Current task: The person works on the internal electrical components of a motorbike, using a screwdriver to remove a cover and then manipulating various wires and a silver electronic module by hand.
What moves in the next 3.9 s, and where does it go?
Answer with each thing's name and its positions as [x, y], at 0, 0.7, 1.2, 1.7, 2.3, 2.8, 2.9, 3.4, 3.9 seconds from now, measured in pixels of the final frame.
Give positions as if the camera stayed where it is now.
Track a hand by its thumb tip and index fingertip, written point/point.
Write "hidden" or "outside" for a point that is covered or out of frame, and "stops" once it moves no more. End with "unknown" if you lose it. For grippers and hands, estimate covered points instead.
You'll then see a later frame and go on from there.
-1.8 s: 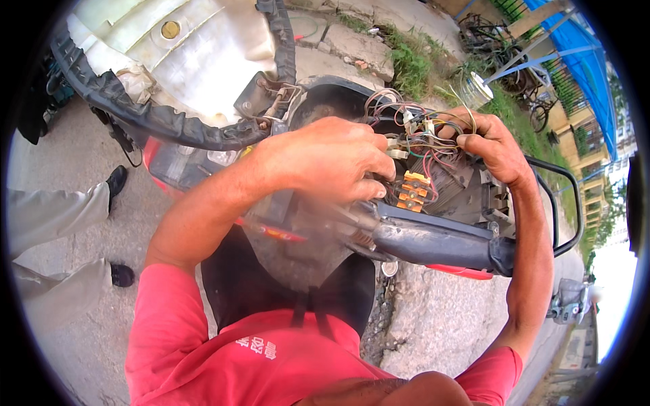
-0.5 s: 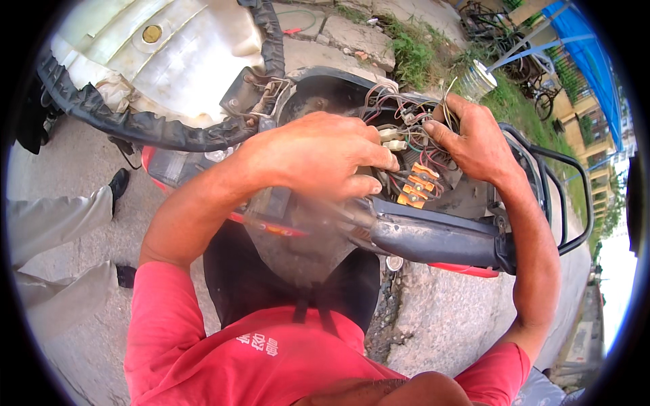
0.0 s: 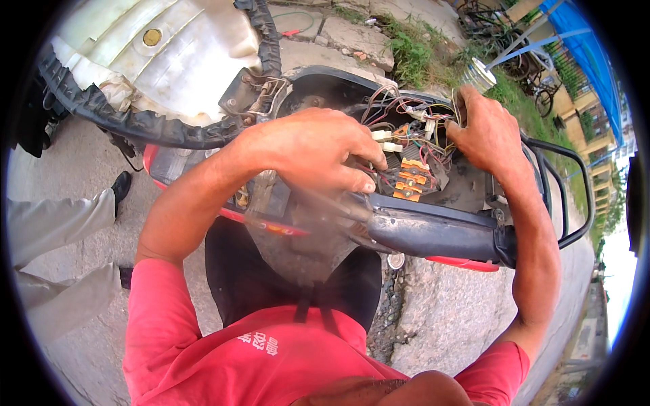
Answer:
bundle of colored wires with white connectors: [414, 130] [401, 138] [411, 132] [400, 127] [421, 128] [401, 118] [403, 120] [411, 125] [413, 126]
left hand: [363, 191]/[378, 162] [359, 203]/[389, 165] [357, 197]/[383, 161] [373, 123]/[376, 111] [414, 117]/[407, 117] [400, 101]/[391, 110] [401, 100]/[391, 108] [395, 114]/[395, 110] [387, 121]/[390, 110]
right hand: [457, 122]/[459, 102] [412, 146]/[414, 133] [426, 126]/[427, 120] [422, 125]/[419, 115] [433, 113]/[431, 109] [410, 144]/[413, 124] [421, 141]/[416, 123] [429, 147]/[437, 139] [445, 138]/[449, 126]

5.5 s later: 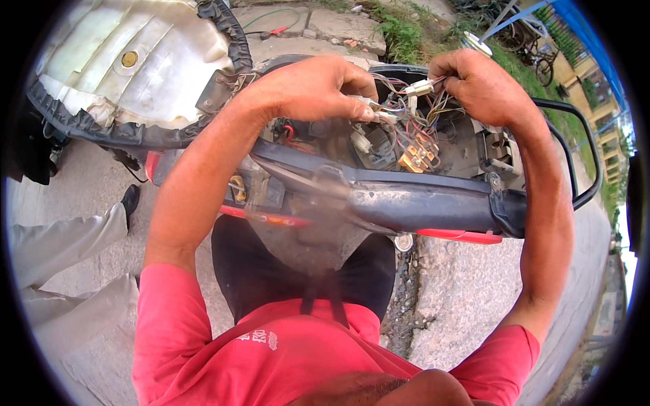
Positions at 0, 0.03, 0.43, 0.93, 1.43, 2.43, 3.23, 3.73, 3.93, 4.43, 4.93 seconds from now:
bundle of colored wires with white connectors: [410, 106] [410, 104] [408, 100] [406, 100] [401, 103] [412, 101] [408, 98] [407, 99] [406, 99] [404, 102] [379, 97]
left hand: [365, 116]/[365, 104] [366, 117]/[364, 105] [365, 115]/[361, 101] [361, 114]/[360, 96] [357, 133]/[361, 114] [353, 147]/[369, 127] [345, 146]/[362, 122] [345, 144]/[363, 123] [346, 138]/[361, 118] [335, 114]/[353, 100] [342, 97]/[357, 85]
right hand: [448, 84]/[437, 81] [447, 83]/[439, 81] [444, 79]/[438, 81] [446, 77]/[427, 74] [432, 78]/[427, 80] [460, 54]/[446, 50] [448, 64]/[429, 47] [446, 71]/[429, 58] [443, 68]/[426, 53] [456, 67]/[451, 52] [409, 74]/[386, 44]

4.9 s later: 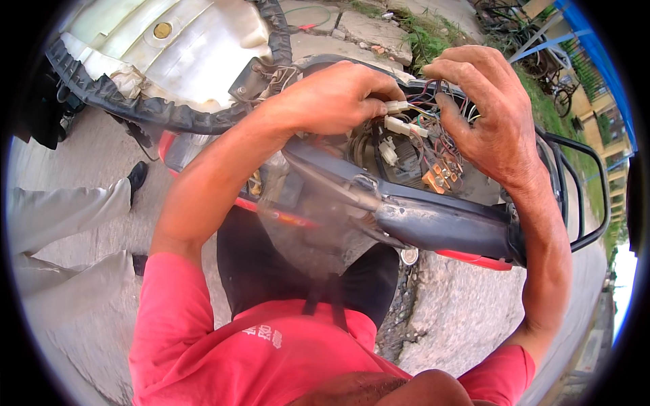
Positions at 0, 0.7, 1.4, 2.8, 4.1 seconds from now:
bundle of colored wires with white connectors: [418, 114] [402, 116] [407, 121] [414, 124] [417, 125]
left hand: [383, 107]/[397, 98] [387, 111]/[390, 103] [386, 123]/[394, 108] [394, 123]/[399, 116] [397, 119]/[406, 104]
right hand: [455, 98]/[441, 65] [432, 145]/[411, 129] [431, 145]/[422, 127] [411, 114]/[424, 131] [413, 103]/[422, 130]

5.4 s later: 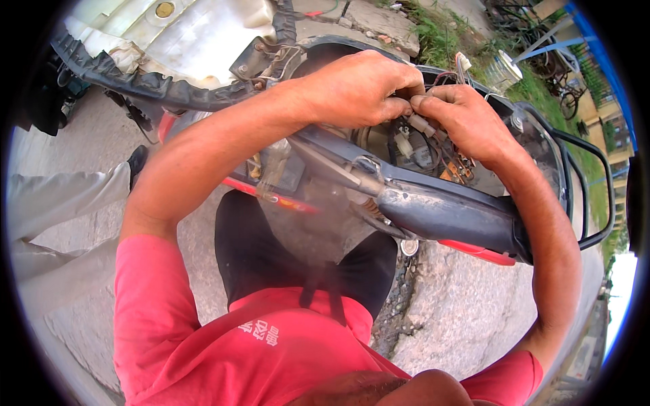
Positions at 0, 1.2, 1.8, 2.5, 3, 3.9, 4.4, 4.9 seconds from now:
left hand: [403, 107]/[414, 94] [392, 116]/[396, 104] [395, 108]/[394, 109] [395, 113]/[392, 108] [397, 108]/[390, 102] [393, 103]/[390, 96] [398, 111]/[392, 100] [386, 99]/[388, 96]
right hand: [416, 104]/[422, 117] [430, 96]/[432, 112] [422, 106]/[420, 106] [420, 113]/[416, 96] [420, 94]/[424, 98] [421, 86]/[423, 103] [425, 88]/[419, 93] [431, 79]/[415, 93]

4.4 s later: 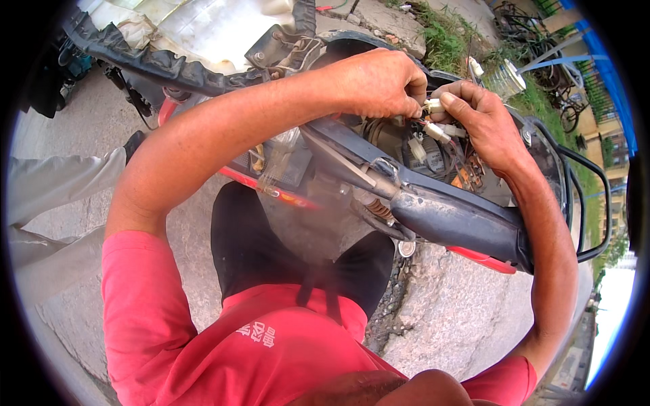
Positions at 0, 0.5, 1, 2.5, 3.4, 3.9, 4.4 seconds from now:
bundle of colored wires with white connectors: [435, 114] [435, 111] [435, 111] [444, 114] [441, 117] [444, 114] [448, 121]
left hand: [415, 115]/[409, 103] [403, 101]/[404, 98] [400, 102]/[398, 94] [421, 102]/[425, 100] [419, 111]/[421, 111] [419, 106]/[423, 104] [406, 125]/[419, 113]
right hand: [443, 94]/[435, 99] [451, 87]/[432, 99] [459, 104]/[432, 99] [465, 124]/[463, 121] [468, 123]/[463, 113] [470, 118]/[470, 109] [475, 102]/[475, 86]

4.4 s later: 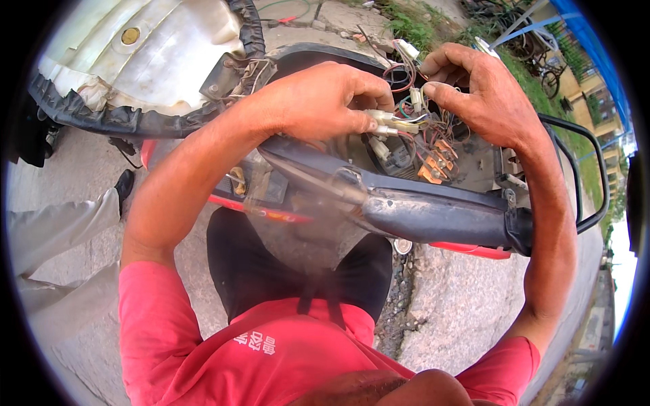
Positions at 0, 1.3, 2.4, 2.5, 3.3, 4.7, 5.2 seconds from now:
bundle of colored wires with white connectors: [410, 114] [414, 116] [418, 114] [419, 114] [414, 114] [406, 104] [394, 95]
left hand: [368, 127]/[381, 112] [361, 150]/[382, 140] [360, 125]/[379, 112] [359, 126]/[379, 114] [355, 138]/[374, 125] [359, 92]/[360, 80] [369, 86]/[369, 74]
right hand: [435, 89]/[434, 72] [443, 105]/[454, 100] [465, 116]/[484, 116] [467, 115]/[485, 116] [435, 103]/[445, 96] [443, 111]/[461, 102] [432, 118]/[437, 91]

